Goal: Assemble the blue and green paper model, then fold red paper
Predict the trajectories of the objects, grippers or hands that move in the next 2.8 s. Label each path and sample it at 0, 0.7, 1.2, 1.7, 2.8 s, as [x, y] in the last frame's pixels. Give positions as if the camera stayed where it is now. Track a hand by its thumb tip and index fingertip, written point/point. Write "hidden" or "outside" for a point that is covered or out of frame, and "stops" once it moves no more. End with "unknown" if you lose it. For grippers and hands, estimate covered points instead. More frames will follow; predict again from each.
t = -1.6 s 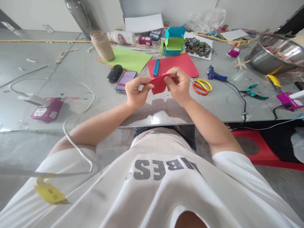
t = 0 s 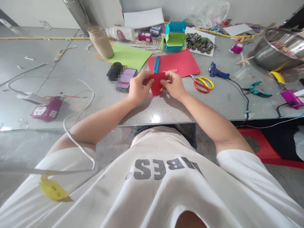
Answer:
left hand: [153, 80]/[153, 75] [154, 82]/[154, 76] [154, 82]/[154, 76] [154, 83]/[154, 76] [159, 91]/[159, 80]
right hand: [155, 78]/[162, 80] [156, 74]/[162, 81] [153, 82]/[162, 81] [163, 73]/[161, 77] [161, 69]/[167, 77]

